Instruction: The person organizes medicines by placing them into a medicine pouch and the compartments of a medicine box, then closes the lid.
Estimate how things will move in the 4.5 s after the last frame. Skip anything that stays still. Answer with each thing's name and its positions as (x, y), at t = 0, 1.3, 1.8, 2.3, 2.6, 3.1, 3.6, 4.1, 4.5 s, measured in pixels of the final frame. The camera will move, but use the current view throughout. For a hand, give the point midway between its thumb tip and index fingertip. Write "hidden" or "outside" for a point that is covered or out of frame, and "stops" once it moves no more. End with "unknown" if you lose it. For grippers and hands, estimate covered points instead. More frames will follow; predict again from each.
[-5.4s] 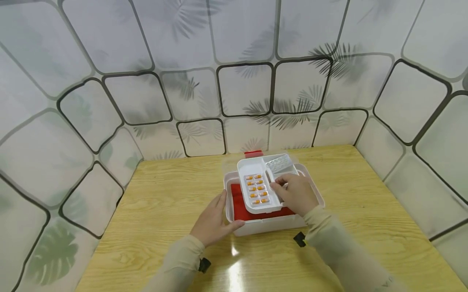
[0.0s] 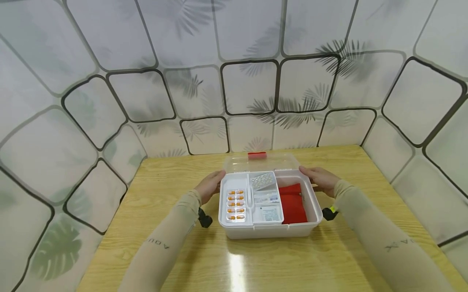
white medicine box with clear lid and red handle: (270, 204) (270, 205) (271, 205) (272, 206) (272, 205) (271, 205) (271, 204) (269, 201) (264, 189)
left hand: (225, 171) (223, 165) (223, 163) (219, 153) (217, 144) (219, 153) (220, 162) (222, 169) (223, 173)
right hand: (297, 173) (298, 162) (299, 160) (300, 160) (299, 161) (316, 154) (314, 156) (310, 164) (303, 169)

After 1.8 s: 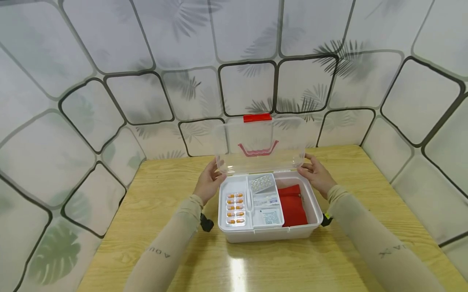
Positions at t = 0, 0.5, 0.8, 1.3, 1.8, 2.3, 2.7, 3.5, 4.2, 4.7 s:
white medicine box with clear lid and red handle: (270, 206) (271, 207) (271, 207) (270, 206) (270, 206) (267, 202) (263, 191) (259, 184) stops
left hand: (222, 165) (218, 154) (215, 146) (217, 155) (218, 164) (220, 171) (221, 175) (228, 187) (231, 194) (235, 193)
right hand: (298, 161) (298, 161) (298, 162) (314, 155) (312, 157) (308, 165) (301, 171) (294, 181) (293, 188) (292, 187)

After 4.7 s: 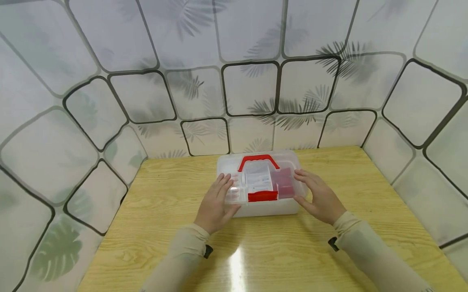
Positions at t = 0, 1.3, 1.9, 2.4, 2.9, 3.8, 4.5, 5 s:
white compartment tray with medicines: (246, 179) (246, 179) (246, 179) (246, 179) (246, 179) (246, 179) (245, 165) (244, 161)
white medicine box with clear lid and red handle: (260, 184) (259, 183) (258, 183) (258, 183) (258, 184) (258, 183) (256, 172) (255, 167)
left hand: (236, 192) (260, 195) (262, 212) (261, 211) (255, 197) (253, 191) (250, 176) (249, 171)
right hand: (294, 186) (284, 177) (283, 177) (283, 177) (283, 177) (283, 177) (279, 162) (276, 156)

